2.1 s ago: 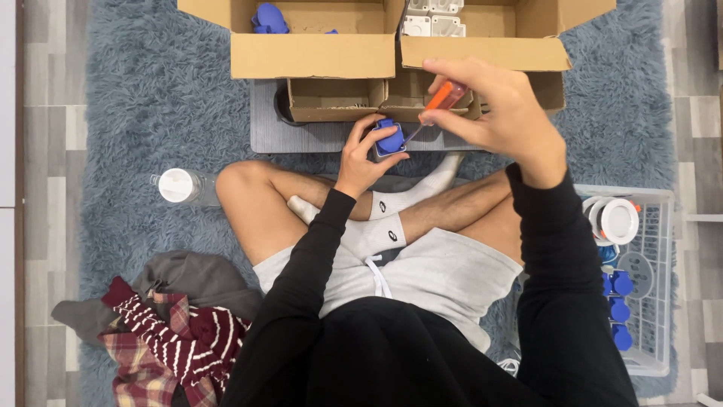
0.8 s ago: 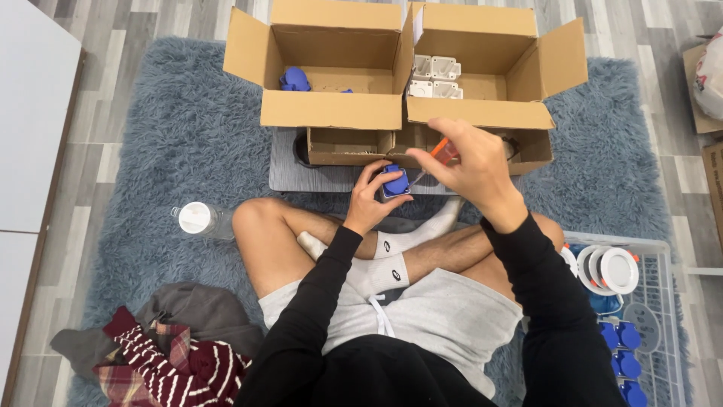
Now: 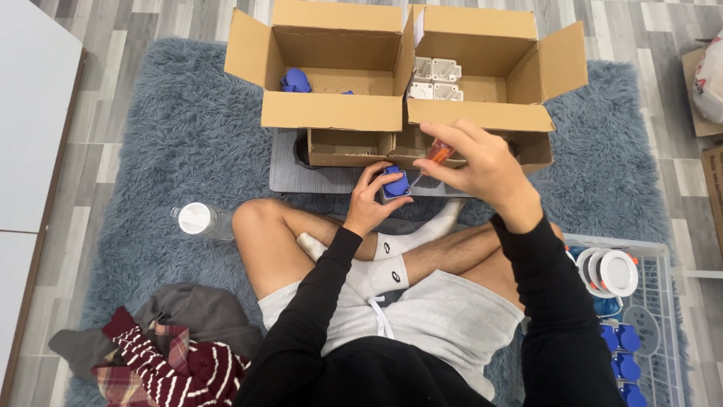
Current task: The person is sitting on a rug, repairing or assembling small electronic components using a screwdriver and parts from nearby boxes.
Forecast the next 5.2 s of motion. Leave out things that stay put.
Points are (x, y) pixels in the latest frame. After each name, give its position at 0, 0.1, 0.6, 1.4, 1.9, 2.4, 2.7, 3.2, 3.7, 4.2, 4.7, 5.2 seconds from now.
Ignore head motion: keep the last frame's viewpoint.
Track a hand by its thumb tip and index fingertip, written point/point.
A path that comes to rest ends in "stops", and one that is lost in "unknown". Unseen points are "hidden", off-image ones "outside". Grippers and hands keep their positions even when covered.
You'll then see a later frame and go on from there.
orange-handled screwdriver: (436, 155) (435, 158) (432, 159) (429, 160) (440, 146) (440, 154) (445, 153) (419, 121) (401, 129) (423, 125) (473, 166) (483, 202)
white socket with blue cap: (394, 183) (395, 184) (394, 184) (394, 185) (394, 180) (389, 181) (386, 177) (382, 174) (383, 172) (384, 164) (402, 172) (402, 172)
small metal screw: hidden hidden hidden hidden hidden hidden hidden hidden hidden (347, 124) (366, 173) (372, 209)
left hand: (411, 198)/(401, 175) (411, 198)/(402, 174) (410, 198)/(401, 174) (412, 199)/(403, 175) (410, 199)/(401, 175) (407, 202)/(397, 177) (406, 201)/(396, 176) (403, 200)/(395, 179) (402, 199)/(395, 178) (400, 201)/(388, 178) (353, 187)/(358, 169) (364, 215)/(367, 206)
right hand: (419, 159)/(420, 123) (420, 155)/(420, 124) (424, 172)/(416, 133) (424, 173)/(419, 136) (441, 159)/(434, 112) (423, 158)/(443, 118) (441, 153)/(457, 114) (426, 124)/(446, 106) (405, 142)/(422, 118) (433, 126)/(453, 109) (499, 162)/(519, 147) (504, 202)/(526, 186)

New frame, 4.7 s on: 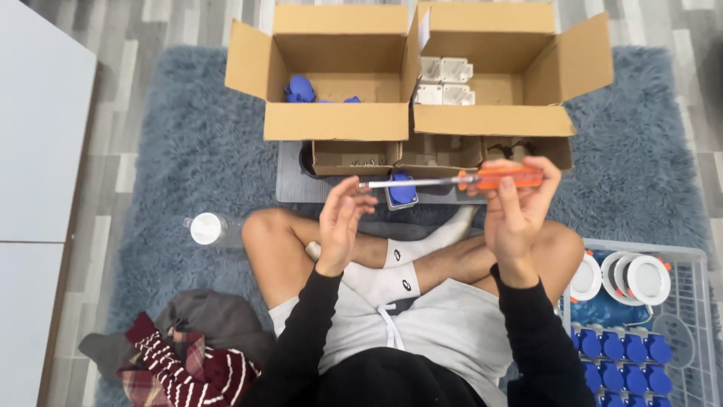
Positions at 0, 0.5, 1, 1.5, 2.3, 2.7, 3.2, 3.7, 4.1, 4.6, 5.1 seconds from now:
orange-handled screwdriver: (480, 180) (490, 220) (483, 226) (476, 221) (471, 228) (470, 232) (435, 233) (394, 233) (326, 179) (348, 136) (381, 141)
white socket with blue cap: (401, 191) (401, 191) (401, 191) (401, 191) (401, 191) (401, 191) (401, 191) (401, 191) (398, 178) stops
small metal screw: (363, 185) (370, 222) (368, 232) (365, 233) (363, 231) (364, 238) (365, 229) (367, 217) (369, 206) (387, 176) hidden
left hand: (350, 198)/(356, 177) (364, 225)/(367, 214) (370, 232)/(369, 219) (363, 234)/(361, 225) (360, 230)/(360, 222) (364, 235)/(363, 229) (406, 262)/(399, 227) (393, 245)/(396, 220) (343, 183)/(300, 153) (366, 144)/(327, 110) (404, 155)/(381, 107)
right hand: (509, 177)/(533, 160) (513, 222)/(540, 204) (507, 227)/(531, 208) (502, 220)/(526, 200) (484, 231)/(511, 210) (478, 235)/(506, 214) (422, 237)/(442, 200) (398, 236)/(407, 204) (386, 194)/(400, 178) (392, 190)/(403, 188) (390, 191)/(402, 189)

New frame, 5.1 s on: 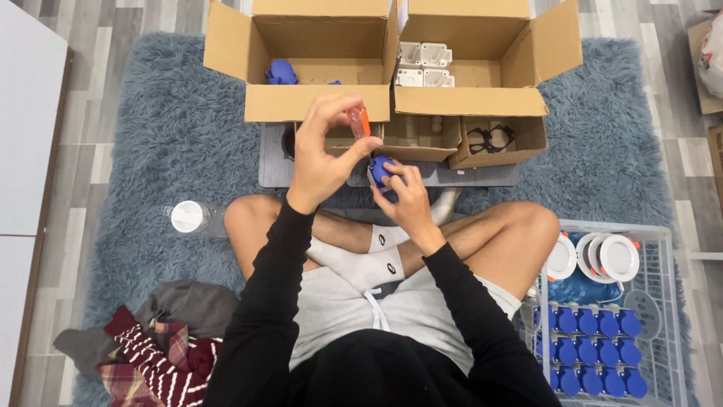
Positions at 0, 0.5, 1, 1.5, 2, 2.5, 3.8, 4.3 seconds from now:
left hand: (382, 140)/(359, 94) (358, 126)/(369, 101) (357, 126)/(374, 101) (363, 130)/(379, 106) (375, 135)/(378, 105) (382, 139)/(376, 107) (375, 131)/(380, 101) (386, 134)/(378, 101)

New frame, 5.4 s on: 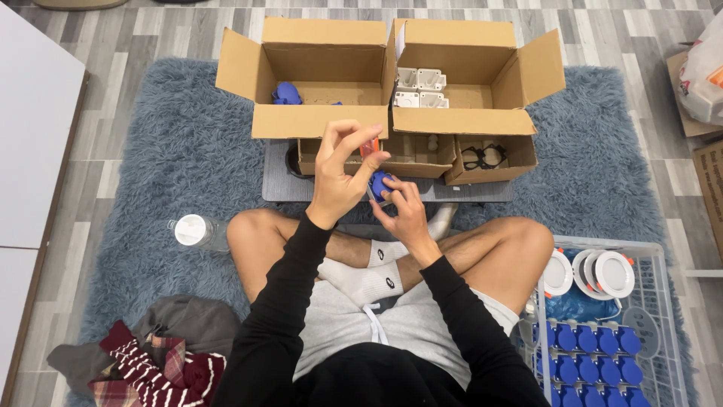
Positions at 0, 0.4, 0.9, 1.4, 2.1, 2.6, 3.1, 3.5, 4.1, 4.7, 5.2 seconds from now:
orange-handled screwdriver: (369, 148) (372, 148) (375, 148) (373, 147) (371, 148) (374, 146) (374, 148) (373, 144) (378, 150) (382, 151) (316, 127)
left hand: (386, 153)/(380, 126) (367, 144)/(381, 120) (371, 146)/(384, 119) (380, 149)/(384, 123) (376, 147)/(386, 121) (387, 155)/(383, 125) (380, 151)/(387, 124) (374, 146)/(387, 120) (372, 150)/(388, 132) (393, 161)/(398, 132) (327, 131)/(296, 100)

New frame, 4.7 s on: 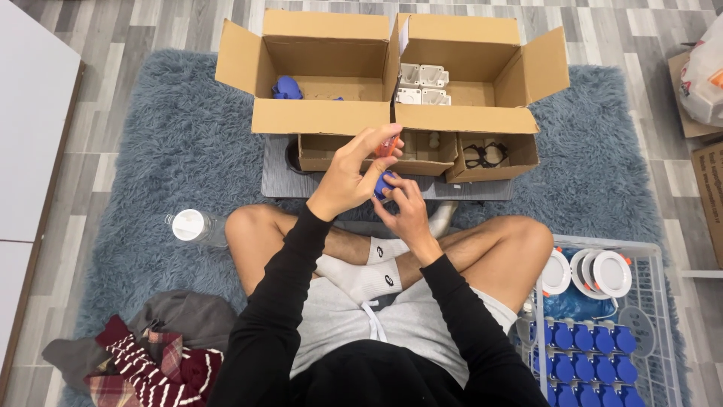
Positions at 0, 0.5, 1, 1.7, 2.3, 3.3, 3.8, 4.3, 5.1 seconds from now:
orange-handled screwdriver: (386, 148) (320, 122) (319, 133) (309, 139) (278, 155) (271, 159) (278, 163) (287, 158) (349, 159)
small metal screw: hidden hidden hidden (358, 146) (363, 145) (374, 155) (380, 171) (376, 185) hidden
left hand: (397, 158)/(404, 129) (331, 127)/(300, 95) (332, 135)/(305, 116) (317, 138)/(284, 119) (284, 150)/(222, 143) (271, 156)/(201, 149) (283, 162)/(215, 148) (303, 163)/(238, 135) (364, 169)/(342, 132)
right hand: (373, 197)/(385, 195) (374, 197)/(385, 194) (372, 197)/(384, 192) (373, 201)/(386, 194) (378, 199)/(390, 180) (379, 158)/(376, 148) (381, 174)/(381, 170) (380, 189)/(376, 163) (374, 202)/(374, 180)

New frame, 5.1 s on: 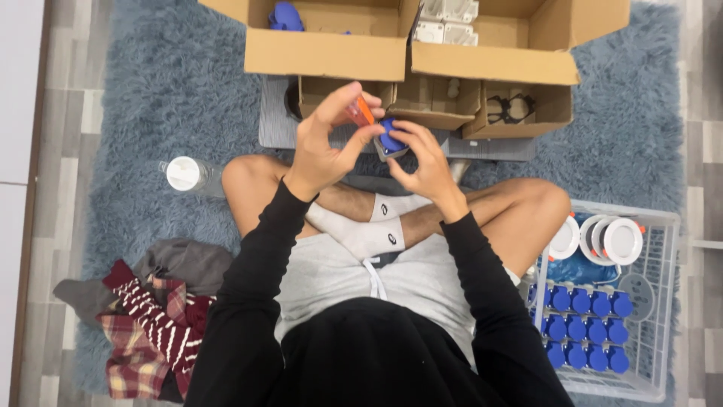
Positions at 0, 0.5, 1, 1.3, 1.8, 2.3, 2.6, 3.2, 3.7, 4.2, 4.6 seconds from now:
orange-handled screwdriver: (363, 113) (386, 122) (385, 124) (390, 126) (384, 123) (396, 132) (390, 122) (388, 125) (389, 127) (395, 132) (389, 125)
left hand: (380, 125)/(356, 79) (407, 132)/(401, 100) (405, 134)/(401, 99) (406, 135)/(409, 99) (403, 130)/(400, 95) (389, 127)/(412, 97) (402, 131)/(409, 95) (403, 134)/(406, 101) (396, 131)/(405, 96) (390, 126)/(412, 100) (401, 130)/(406, 94)

